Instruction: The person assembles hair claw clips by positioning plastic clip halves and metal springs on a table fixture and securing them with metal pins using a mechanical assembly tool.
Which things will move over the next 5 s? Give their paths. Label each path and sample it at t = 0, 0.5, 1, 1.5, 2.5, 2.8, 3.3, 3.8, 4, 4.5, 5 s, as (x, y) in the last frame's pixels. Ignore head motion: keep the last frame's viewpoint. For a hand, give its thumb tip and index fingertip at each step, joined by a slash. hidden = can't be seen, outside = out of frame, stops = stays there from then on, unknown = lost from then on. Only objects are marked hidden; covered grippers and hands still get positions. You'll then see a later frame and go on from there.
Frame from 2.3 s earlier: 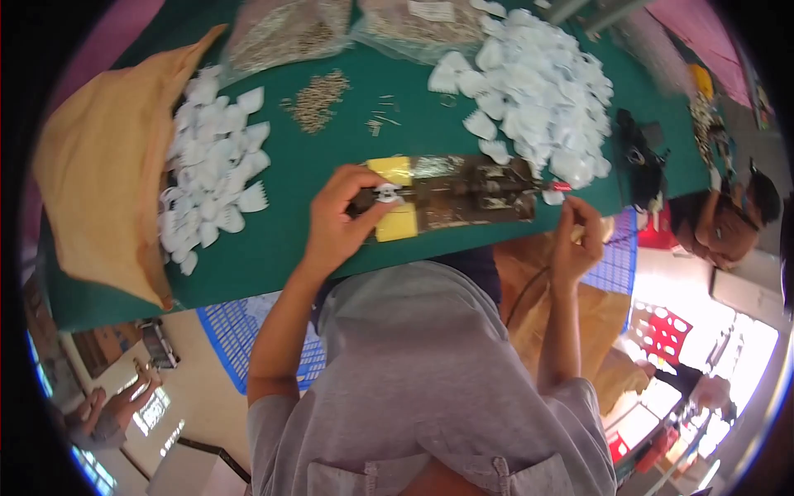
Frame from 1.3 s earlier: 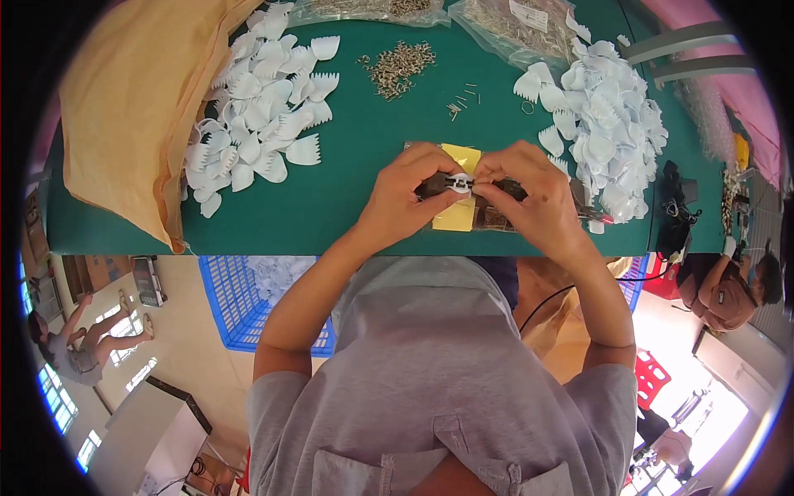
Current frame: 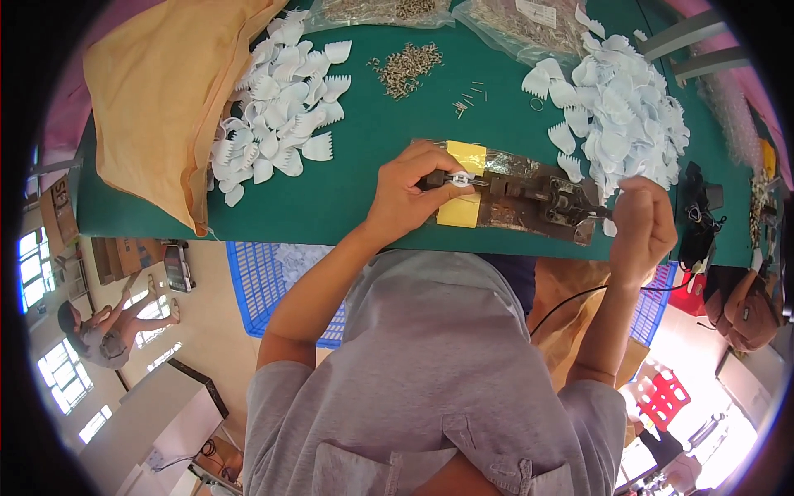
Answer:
red-handled press lever: (624, 216) (643, 226) (637, 226) (617, 221) stops
white hair claw clip: (462, 180) (342, 258) hidden hidden hidden hidden hidden hidden hidden hidden hidden
white plastic clip half: (318, 148) (318, 148) (314, 145) (355, 155) (458, 189) (462, 191) hidden hidden hidden hidden hidden
white plastic clip half: (569, 166) (569, 166) (569, 166) hidden hidden hidden hidden hidden hidden (517, 113) (507, 122)
left hand: (462, 188)/(457, 171) (359, 273)/(342, 249) (304, 164)/(311, 143) (449, 215)/(464, 202) (450, 190)/(459, 147) (449, 193)/(457, 152) (443, 190)/(455, 165) (493, 186)/(496, 168) (488, 178)/(492, 150) (486, 181)/(487, 154) (483, 180)/(485, 151)
right hand: (632, 189)/(622, 181) (692, 207)/(679, 207) (665, 199)/(655, 203) (513, 111)/(516, 105) (488, 185)/(487, 170) (540, 162)/(538, 144) (566, 164)/(581, 159) (596, 155)/(610, 150) (542, 127)/(542, 121) (524, 106)/(521, 96) (524, 125)/(519, 118)

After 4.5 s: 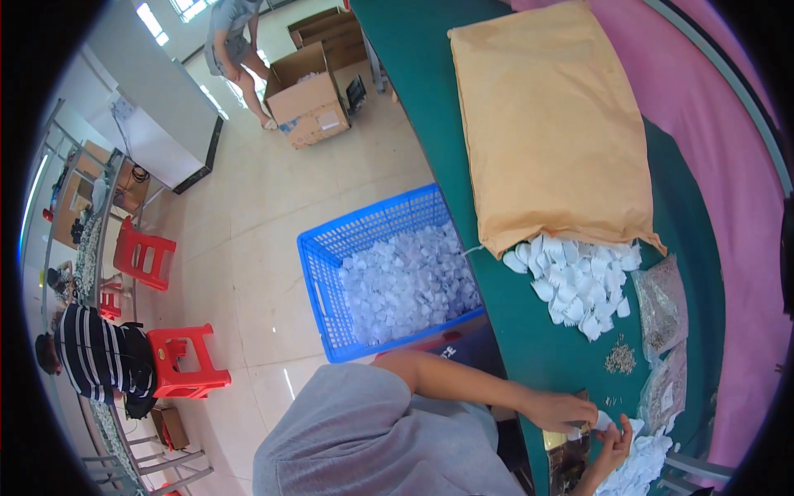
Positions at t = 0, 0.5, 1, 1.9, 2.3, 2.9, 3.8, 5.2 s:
white plastic clip half: (604, 423) (597, 421) (589, 422) (570, 424) (570, 425) (570, 426) hidden (568, 425)
left hand: (566, 434)/(586, 428) (566, 432)/(586, 426) (557, 420)/(594, 399) (557, 425)/(597, 405) stops
right hand: (612, 425)/(615, 419) (601, 432)/(601, 425) (594, 429)/(595, 425) (576, 434)/(579, 428) (576, 433)/(576, 432) (565, 440)/(582, 432) (597, 401)/(600, 403) (580, 435)/(580, 434)

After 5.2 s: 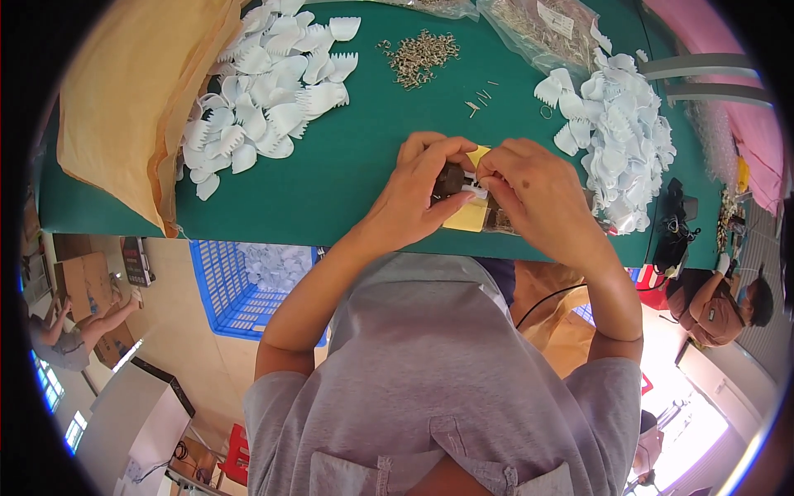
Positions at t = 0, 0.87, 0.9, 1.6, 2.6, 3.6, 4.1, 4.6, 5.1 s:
red-handled press lever: (610, 229) (610, 229) (610, 229) (610, 229) (610, 229) (639, 239) (636, 236) (631, 235) (608, 233)
white plastic clip half: (475, 191) (475, 193) (476, 193) (475, 193) (470, 186) (467, 183) (459, 181) hidden hidden
white plastic clip half: (330, 95) (330, 95) (330, 95) (330, 95) (330, 95) (330, 95) (330, 95) (330, 95) (419, 162)
left hand: (463, 196)/(469, 147) (464, 199)/(473, 147) (464, 200)/(473, 147) (462, 199)/(472, 146) (478, 198)/(470, 171) (470, 194)/(466, 177) (467, 190)/(461, 171) (297, 241)/(282, 210) (307, 94)/(305, 79)
right hand: (491, 181)/(491, 178) (491, 186)/(494, 180) (490, 185)/(493, 179) (485, 191)/(487, 185) (474, 183)/(481, 160) (656, 200)/(646, 190) (660, 187)/(641, 192) (673, 204)/(660, 212) (636, 190)/(632, 195)

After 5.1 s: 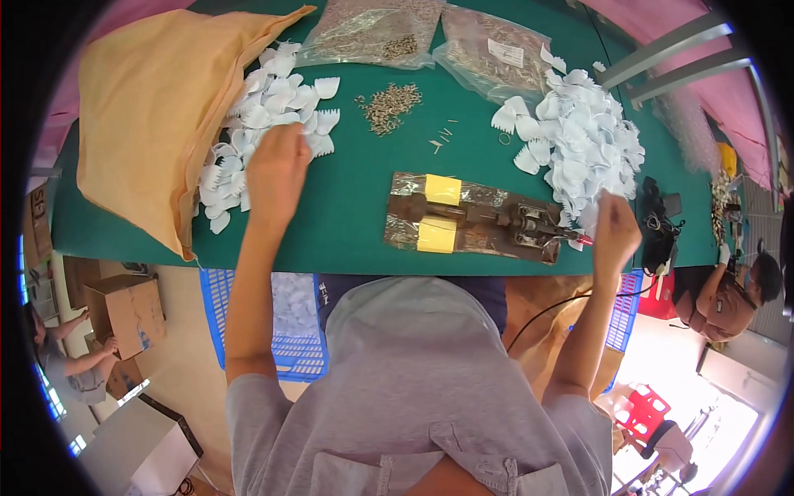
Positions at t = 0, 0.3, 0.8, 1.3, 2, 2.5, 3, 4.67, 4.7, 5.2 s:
white plastic clip half: (391, 193) (442, 230) hidden hidden (446, 214) stops
white plastic clip half: (504, 119) (504, 111) (497, 126) (488, 143) (438, 200) stops
left hand: (302, 143)/(300, 130) (429, 236)/(435, 225) (467, 227)/(462, 221) (457, 208)/(455, 201) (439, 221)/(434, 170) (441, 223)/(438, 176) (436, 221)/(441, 178) (437, 221)/(438, 179) (437, 221)/(438, 179) (442, 224)/(441, 200)
right hand: (603, 193)/(602, 199) (514, 116)/(509, 94) (528, 125)/(520, 109) (507, 134)/(495, 122) (453, 207)/(450, 196) (459, 218)/(459, 207) (454, 202)/(450, 193) (465, 213)/(463, 206) (465, 214)/(464, 206) (474, 156)/(473, 145)

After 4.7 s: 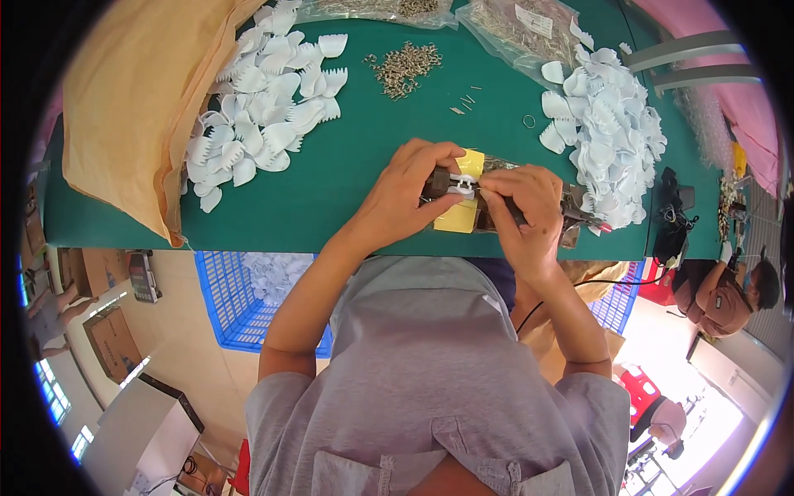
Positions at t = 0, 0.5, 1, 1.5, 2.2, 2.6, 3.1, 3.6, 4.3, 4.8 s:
red-handled press lever: (603, 227) (603, 227) (603, 227) (603, 227) (603, 227) (603, 227) (605, 227) (639, 239) (628, 225) (630, 233)
small metal spring: hidden hidden hidden (457, 111) (462, 183) (462, 183) (467, 185) (459, 184) hidden hidden
left hand: (454, 199)/(458, 152) (459, 203)/(459, 176) (463, 202)/(461, 178) (463, 201)/(461, 179) (464, 202)/(456, 178) (460, 203)/(455, 178) (471, 201)/(465, 177) (462, 197)/(455, 180) (291, 260)/(275, 240) (318, 107)/(308, 100)
right hand: (487, 194)/(486, 185) (499, 130)/(499, 117) (422, 85)/(417, 79) (470, 117)/(468, 110) (473, 191)/(473, 187) (471, 182)/(476, 175) (604, 224)/(600, 200) (675, 225)/(657, 230) (670, 207)/(649, 195) (655, 216)/(639, 208)

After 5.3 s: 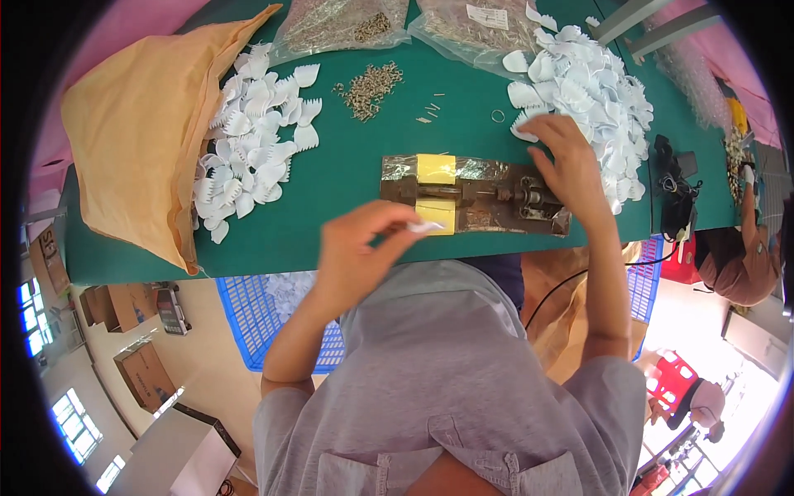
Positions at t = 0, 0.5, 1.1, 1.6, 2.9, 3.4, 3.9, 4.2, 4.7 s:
white plastic clip half: (424, 227) (431, 213) (438, 198) stops
white plastic clip half: (525, 129) (501, 142) (445, 161) (433, 173) (441, 189) stops
thin metal pin: hidden hidden hidden hidden hidden (439, 138) (448, 165) (455, 185) (451, 190)
left hand: (415, 231)/(415, 220) (426, 209)/(430, 205) (429, 203)/(396, 132) (432, 208)/(407, 140) (429, 208)/(431, 186) stops
right hand: (537, 152)/(526, 130) (499, 143)/(487, 130) (453, 158)/(447, 149) (454, 175)/(435, 160) (467, 152)/(465, 146) (447, 141)/(448, 133) (477, 179)/(474, 169) (473, 182)/(468, 177) (461, 196)/(460, 181)

